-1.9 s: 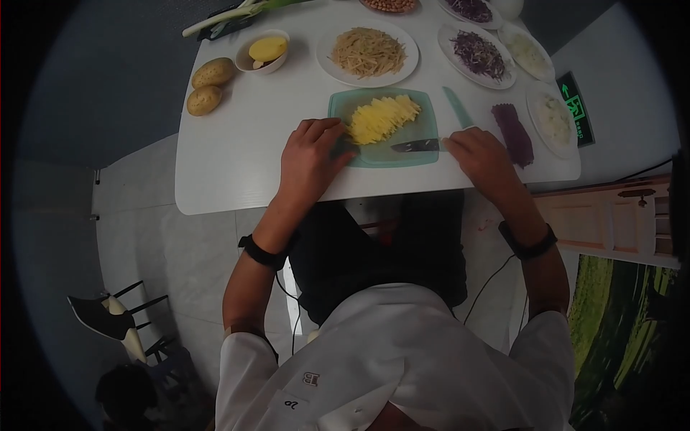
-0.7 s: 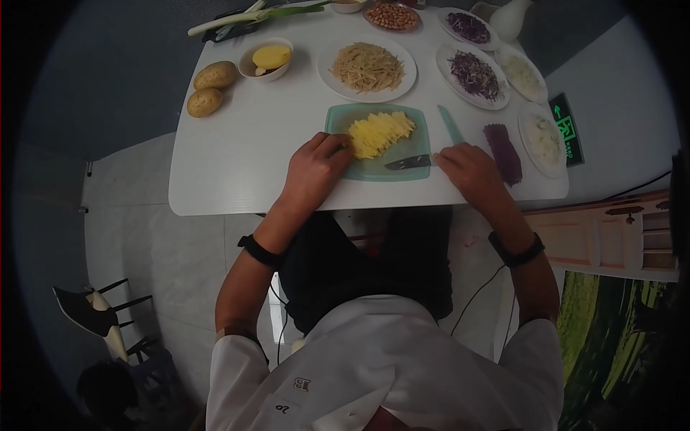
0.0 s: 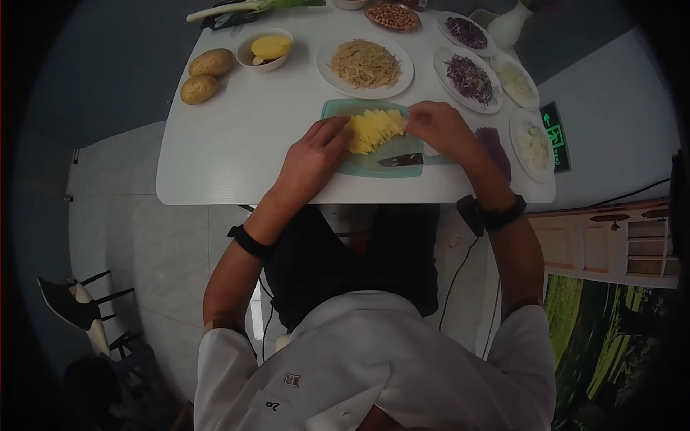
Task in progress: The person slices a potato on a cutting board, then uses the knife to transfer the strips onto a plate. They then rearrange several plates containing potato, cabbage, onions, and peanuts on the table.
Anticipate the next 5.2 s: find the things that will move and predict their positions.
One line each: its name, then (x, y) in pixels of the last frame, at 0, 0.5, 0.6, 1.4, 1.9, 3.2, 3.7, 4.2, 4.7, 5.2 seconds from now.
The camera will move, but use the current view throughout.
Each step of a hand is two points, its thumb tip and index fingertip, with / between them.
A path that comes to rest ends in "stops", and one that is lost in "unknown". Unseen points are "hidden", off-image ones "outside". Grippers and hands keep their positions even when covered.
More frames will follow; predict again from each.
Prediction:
knife with teal handle: (423, 159) (423, 159) (423, 159) (423, 158) (421, 158) (434, 154) (426, 145) (400, 177) (383, 161) (380, 157)
pile of yellow potato strips: (375, 129) (354, 133) (356, 132) (381, 128) (388, 129) stops
left hand: (342, 153)/(350, 135) (336, 156)/(338, 135) (337, 154)/(343, 133) (341, 147)/(364, 130) (343, 148)/(369, 131) (346, 155)/(367, 124) (347, 162)/(361, 123) (349, 157)/(363, 118) (371, 160)/(371, 119) (374, 166)/(372, 120)
right hand: (404, 124)/(410, 114) (364, 150)/(367, 121) (365, 156)/(369, 127) (437, 174)/(432, 157) (461, 166)/(452, 152) (465, 168)/(451, 166) (456, 153)/(443, 160) (432, 180)/(420, 187) (414, 164)/(400, 166) (412, 163)/(399, 164)

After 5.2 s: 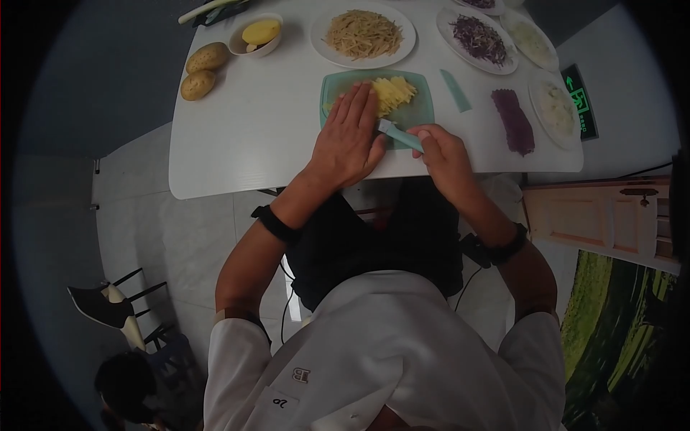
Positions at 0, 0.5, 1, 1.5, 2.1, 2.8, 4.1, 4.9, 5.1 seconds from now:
knife with teal handle: (388, 128) (392, 128) (394, 123) (399, 126) (399, 127) (408, 147) (399, 125) (379, 31) (379, 34)
left hand: (380, 139)/(372, 91) (386, 139)/(377, 91) (386, 133)/(377, 86) (362, 127)/(375, 79) (369, 123)/(372, 116) (363, 123)/(365, 114) (386, 126)/(383, 91) (366, 21)/(371, 11) (348, 3)/(364, 4)
right hand: (420, 133)/(407, 135) (426, 135)/(412, 135) (430, 129)/(414, 130) (430, 127)/(415, 131) (430, 130)/(415, 135) (438, 146)/(424, 151) (431, 130)/(417, 130) (404, 27)/(398, 39) (396, 32)/(402, 50)

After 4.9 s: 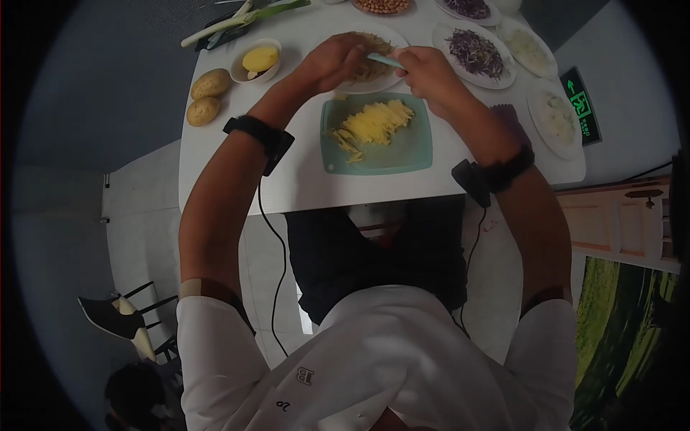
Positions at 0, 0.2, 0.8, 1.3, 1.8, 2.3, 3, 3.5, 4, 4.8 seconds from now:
knife with teal handle: (373, 56) (373, 59) (371, 53) (392, 160) (377, 171) (391, 156) (402, 148) (395, 137) (393, 141) (398, 136)
pile of yellow potato strips: (376, 122) (376, 122) (376, 122) (376, 122) (376, 122) (376, 122) (386, 118) stops
left hand: (359, 46)/(365, 35) (341, 29)/(358, 28) (327, 14)/(343, 8) (307, 89)/(324, 60) (317, 112)/(333, 91) (337, 124)/(344, 101) (369, 142)/(367, 102) (370, 145)/(375, 105) (368, 151)/(376, 115) (373, 148)/(377, 112)
right hand: (397, 51)/(392, 63) (390, 56)/(397, 73) (397, 49)/(389, 70) (413, 171)/(414, 160) (389, 192)/(396, 176) (402, 180)/(411, 167) (417, 165)/(425, 154) (413, 151)/(419, 140) (413, 157)/(417, 141) (420, 151)/(424, 135)

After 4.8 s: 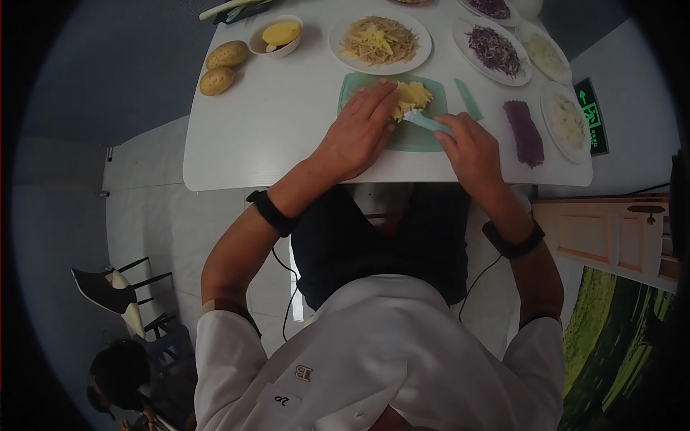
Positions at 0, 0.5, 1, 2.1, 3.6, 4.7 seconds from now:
knife with teal handle: (415, 117) (405, 58) (397, 33) (419, 35) (434, 57) (418, 127)
left hand: (389, 127)/(396, 92) (380, 59)/(386, 36) (375, 11)/(387, 23) (403, 54)/(407, 24) (369, 90)/(360, 54) (327, 143)/(331, 121)
right hand: (436, 135)/(441, 119) (427, 71)/(431, 58) (415, 35)/(417, 36) (426, 39)/(431, 36) (461, 72)/(461, 76) (433, 153)/(436, 139)

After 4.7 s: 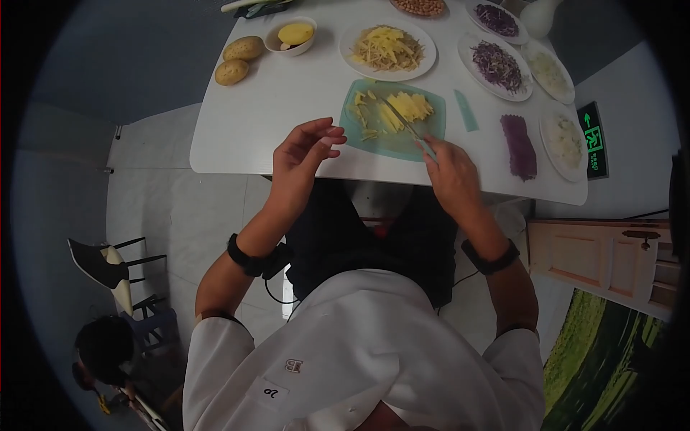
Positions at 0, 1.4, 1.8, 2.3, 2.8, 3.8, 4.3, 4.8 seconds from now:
knife with teal handle: (414, 133) (446, 177) (459, 139) (407, 62) (397, 50) (401, 45) (404, 47) (392, 53)
teal cutting board: (392, 120) (397, 163) (390, 152) (352, 71) (352, 51) (341, 62) stops
pile of yellow potato strips: (402, 111) (406, 154) (399, 140) (355, 60) (358, 37) (348, 47) stops
left hand: (326, 139)/(331, 119) (350, 190)/(358, 189) (340, 186)/(352, 181) (307, 98)/(320, 93) (317, 77)/(327, 71) (295, 81)/(308, 79) stops
right hand: (426, 158)/(430, 145) (442, 193)/(443, 183) (459, 160)/(456, 155) (424, 77)/(435, 79) (406, 63)/(414, 58) (411, 59)/(421, 65) (412, 56)/(421, 63) (403, 61)/(414, 68)

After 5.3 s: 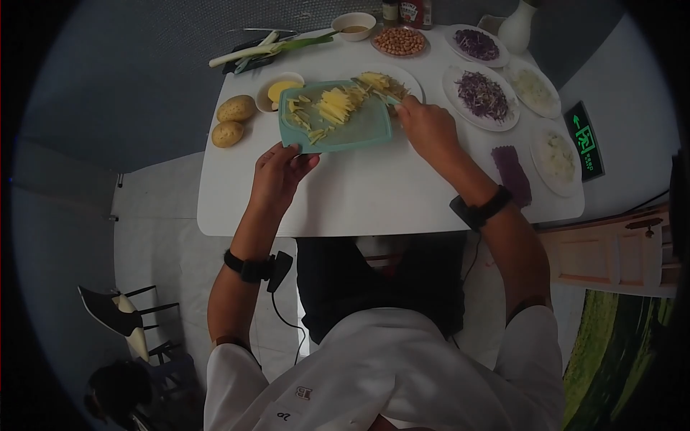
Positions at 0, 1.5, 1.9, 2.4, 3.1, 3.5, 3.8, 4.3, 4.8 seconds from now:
knife with teal handle: (387, 97) (379, 111) (386, 96) (363, 122) (379, 107) (387, 106) (369, 112) (336, 126) (349, 131)
pile of yellow potato strips: (339, 105) (335, 107) (332, 108) (336, 101) (362, 85) (370, 88) stops
right hand: (397, 107)/(408, 110) (388, 119)/(400, 121) (396, 105)/(407, 108) (377, 132)/(392, 133) (392, 114)/(403, 119) (397, 111)/(408, 116) (381, 119)/(394, 123) (349, 135)/(366, 135) (367, 138)/(382, 137)

